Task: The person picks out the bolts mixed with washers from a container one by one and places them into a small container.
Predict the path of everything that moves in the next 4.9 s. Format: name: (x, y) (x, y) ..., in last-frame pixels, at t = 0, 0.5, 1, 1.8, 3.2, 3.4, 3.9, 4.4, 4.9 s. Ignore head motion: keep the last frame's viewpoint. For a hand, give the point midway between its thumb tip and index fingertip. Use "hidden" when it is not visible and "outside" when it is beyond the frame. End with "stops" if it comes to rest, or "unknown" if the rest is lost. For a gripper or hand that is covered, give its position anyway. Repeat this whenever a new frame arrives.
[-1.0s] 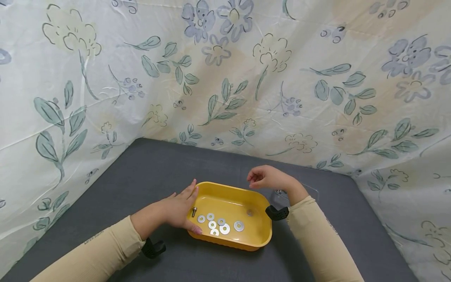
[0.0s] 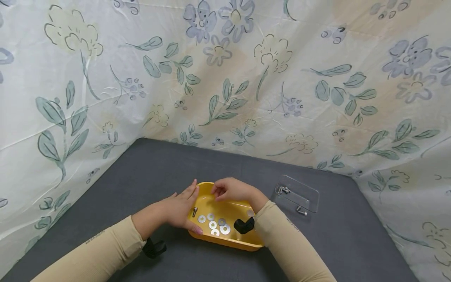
small metal bolt: (195, 212) (195, 212) (195, 212) (194, 212) (201, 209) (203, 206) (227, 186) (255, 177) (284, 180)
right hand: (215, 199) (205, 215) (199, 216) (193, 214) (202, 215) (206, 211) (229, 191) (256, 182) (286, 184)

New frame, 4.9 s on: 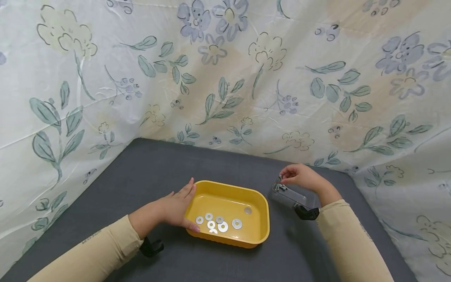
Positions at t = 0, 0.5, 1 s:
small metal bolt: (280, 177) (289, 185) hidden
right hand: (282, 181) (291, 187) (292, 189)

